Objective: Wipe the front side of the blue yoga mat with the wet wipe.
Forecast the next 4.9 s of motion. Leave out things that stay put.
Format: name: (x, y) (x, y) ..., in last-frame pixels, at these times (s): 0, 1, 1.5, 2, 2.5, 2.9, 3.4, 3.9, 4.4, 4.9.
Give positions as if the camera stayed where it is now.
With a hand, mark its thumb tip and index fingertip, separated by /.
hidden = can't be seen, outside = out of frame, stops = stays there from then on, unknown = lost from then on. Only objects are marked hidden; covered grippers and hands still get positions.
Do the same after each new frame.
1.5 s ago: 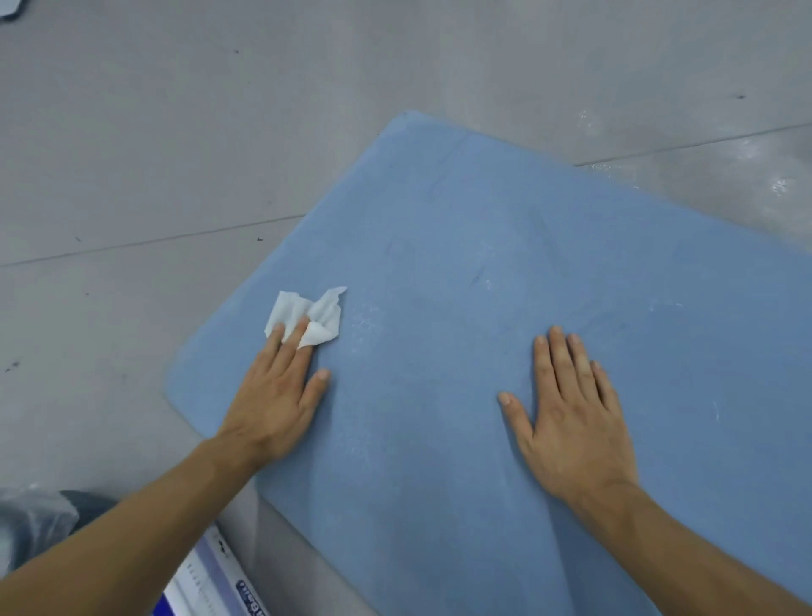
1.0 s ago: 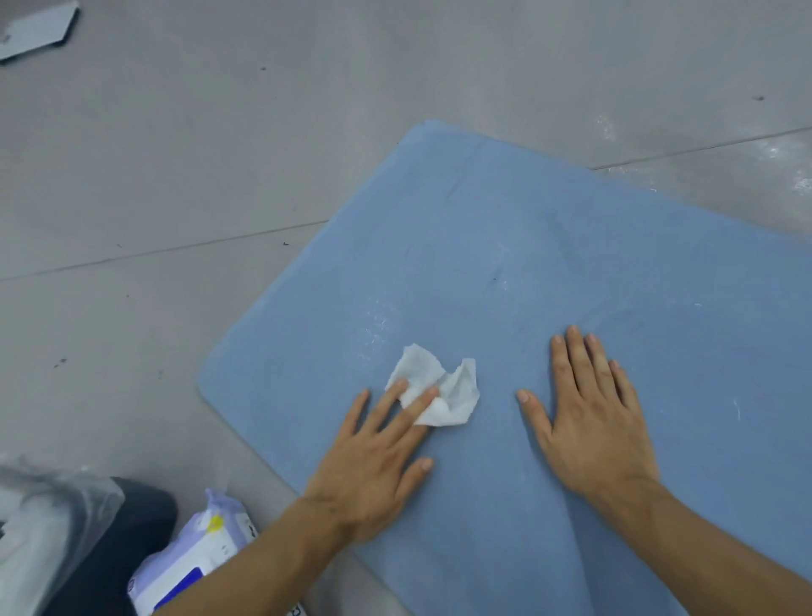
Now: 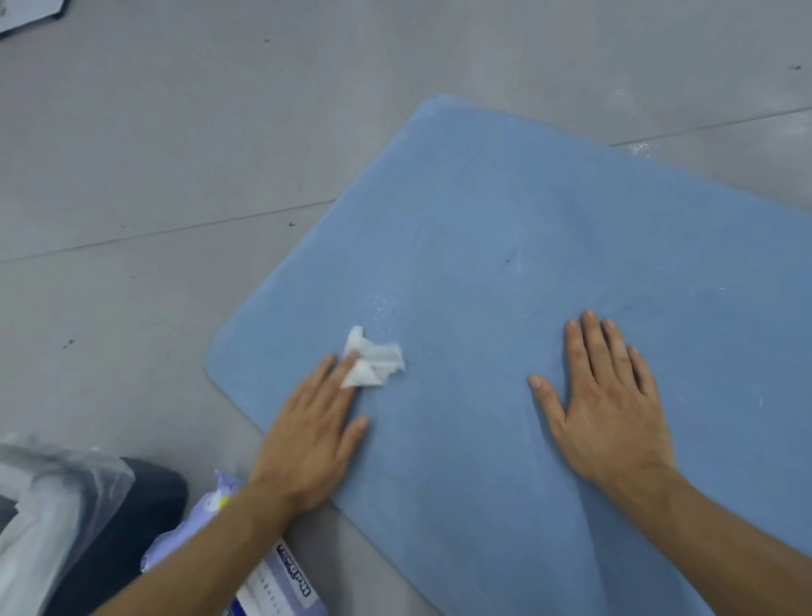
white wet wipe: (370, 361) (341, 375) (384, 414) (484, 395) (475, 384) (521, 283) (491, 311) (513, 227) (553, 199) (506, 222)
left hand: (366, 414)/(360, 366) (340, 433)/(334, 379) (429, 500)/(399, 432) (513, 488)/(517, 424) (415, 300)/(415, 285) (432, 279)/(429, 240) (431, 278)/(429, 238) (434, 279)/(431, 239) stops
right hand: (544, 377)/(587, 325) (527, 430)/(544, 357) (530, 427)/(543, 358) (534, 438)/(524, 369) (467, 471)/(463, 401) (519, 310)/(540, 263) (499, 377)/(491, 312) (511, 283)/(513, 227) (552, 244)/(553, 206) (514, 272)/(506, 221)

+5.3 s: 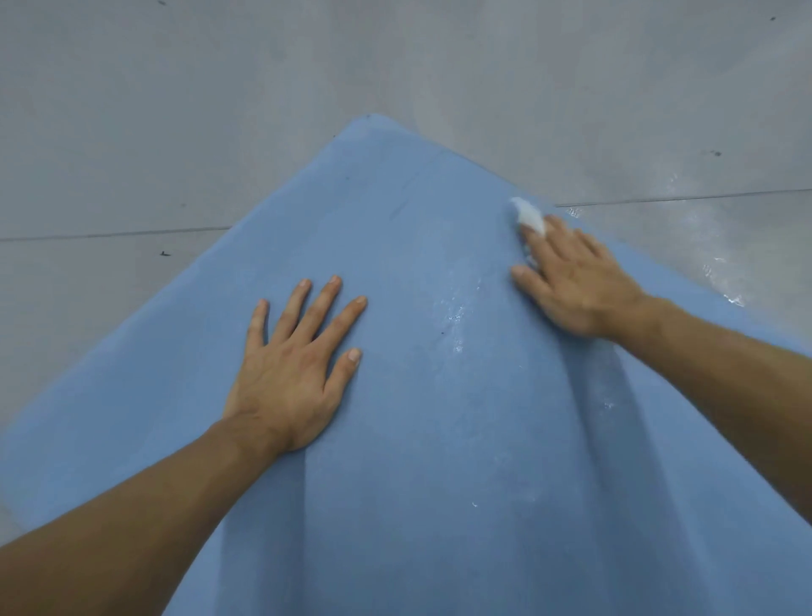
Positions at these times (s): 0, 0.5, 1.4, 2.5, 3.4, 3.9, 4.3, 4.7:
white wet wipe: (529, 217) (417, 350) (467, 389) (514, 262) (512, 176) (428, 320) (537, 188) (436, 325)
right hand: (516, 268)/(525, 224) (440, 419)/(418, 348) (491, 467)/(475, 382) (517, 320)/(511, 261) (486, 216)/(506, 185) (458, 382)/(430, 319) (508, 232)/(526, 193) (469, 389)/(438, 324)

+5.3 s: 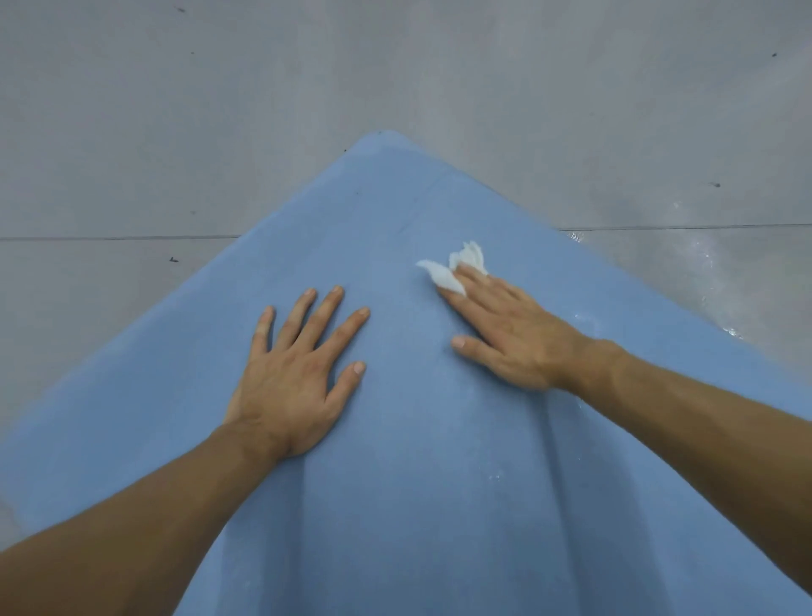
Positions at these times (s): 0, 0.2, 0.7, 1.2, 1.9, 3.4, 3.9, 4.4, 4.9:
white wet wipe: (454, 269) (441, 356) (579, 264) (518, 342) (518, 408) (505, 559) (630, 500) outside (650, 528)
left hand: (354, 360)/(359, 305) (353, 359)/(358, 305) (355, 359)/(359, 306) (356, 359)/(360, 307) (369, 366)/(362, 306) (410, 481)/(413, 415) (423, 516)/(432, 441) (436, 528)/(447, 454) (450, 539)/(462, 463)
right hand: (455, 336)/(442, 273) (469, 431)/(438, 366) (558, 323)/(570, 270) (539, 409)/(524, 343) (527, 512)/(516, 414) outside/(496, 574) (609, 576)/(628, 495) outside outside/(656, 523)

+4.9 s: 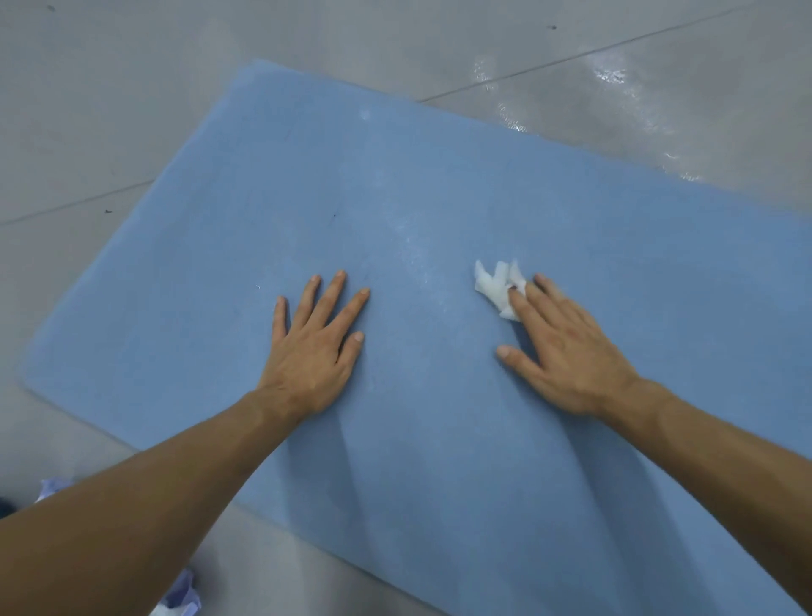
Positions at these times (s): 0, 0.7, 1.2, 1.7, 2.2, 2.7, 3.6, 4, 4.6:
white wet wipe: (502, 288) (471, 323) (429, 450) (551, 284) (456, 466) (538, 331) (530, 369) (576, 387) (482, 484)
left hand: (355, 329)/(360, 285) (369, 338)/(371, 292) (381, 350)/(373, 299) (383, 351)/(375, 301) (389, 359)/(389, 310) (392, 361)/(397, 316) (409, 355)/(415, 309) (409, 355)/(417, 306) (445, 358)/(454, 313)
right hand: (504, 344)/(516, 291) (471, 388)/(467, 334) (454, 542)/(437, 465) (537, 350)/(552, 297) (496, 551)/(478, 485) (524, 422)/(531, 350) (521, 457)/(528, 388) (575, 459)/(584, 406) (498, 600)/(492, 516)

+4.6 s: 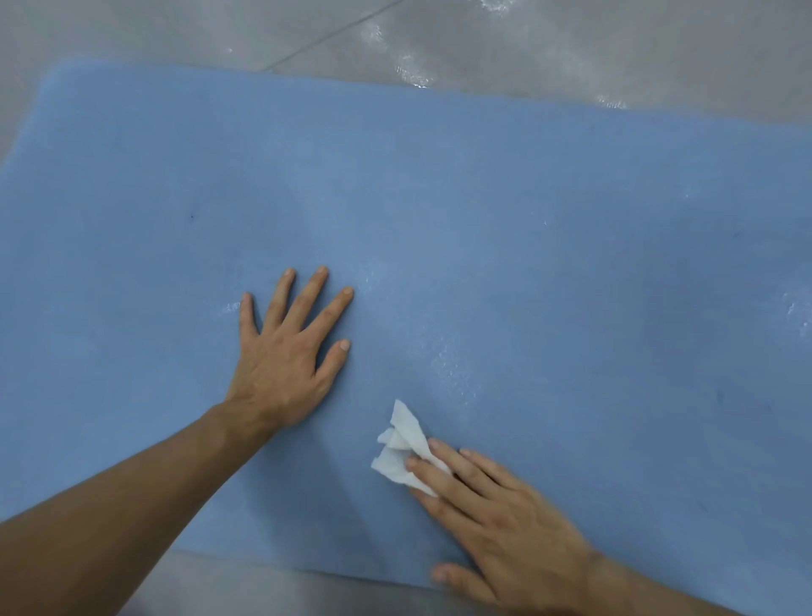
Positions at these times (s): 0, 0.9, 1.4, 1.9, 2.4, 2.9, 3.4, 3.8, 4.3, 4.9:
white wet wipe: (406, 450) (457, 411) (572, 255) (415, 320) (507, 192) (432, 232) (516, 217) (483, 202) (404, 187) (484, 142)
left hand: (340, 338)/(342, 290) (347, 339)/(351, 289) (351, 327)/(351, 278) (353, 288)/(345, 241) (341, 245)/(331, 204) (343, 240)/(333, 198) (340, 238)/(330, 195) (306, 216)/(293, 177) (301, 207)/(292, 168) (295, 198)/(289, 158)
right hand: (434, 554)/(421, 477) (471, 517)/(461, 442) (533, 311)/(557, 263) (413, 396)/(414, 338) (469, 245)/(502, 192) (418, 296)/(435, 236) (478, 275)/(511, 213) (472, 261)/(487, 207) (381, 250)/(400, 197) (477, 156)/(518, 132)

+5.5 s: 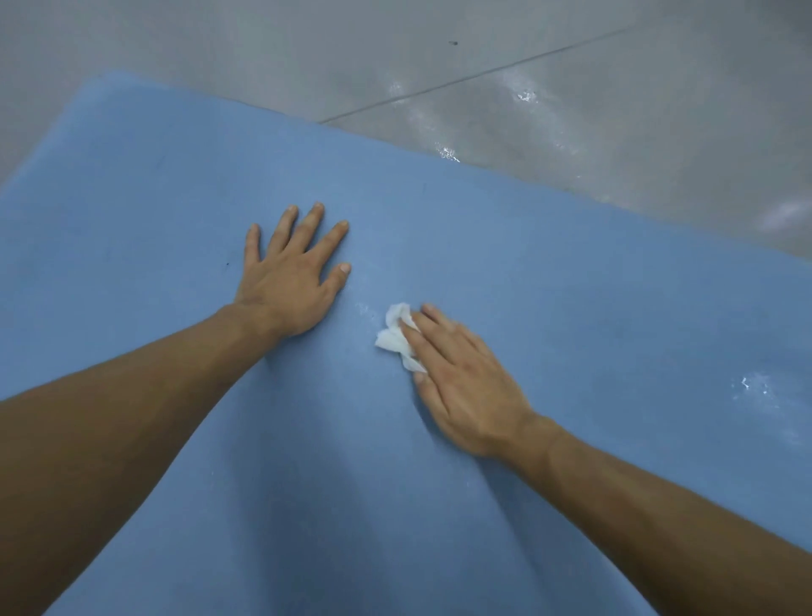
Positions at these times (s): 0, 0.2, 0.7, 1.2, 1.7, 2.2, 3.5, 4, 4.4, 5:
white wet wipe: (401, 335) (493, 342) (533, 374) (627, 413) (533, 523) (652, 498) (567, 524) (538, 530) outside (601, 524)
left hand: (342, 260)/(340, 218) (366, 298)/(360, 253) (437, 369)/(437, 315) (452, 456)/(468, 398) (467, 523)/(485, 456) (459, 553)/(482, 493) (605, 547)/(590, 506) (529, 580)/(544, 531) outside (621, 601)/(637, 545)
right hand: (420, 364)/(411, 319) (515, 373)/(518, 332) (525, 441)/(531, 386) (587, 480)/(609, 434) outside/(519, 555) (683, 553)/(658, 506) (592, 500)/(599, 486) (748, 600)/(725, 571) (670, 547)/(644, 481) (753, 580)/(754, 512)

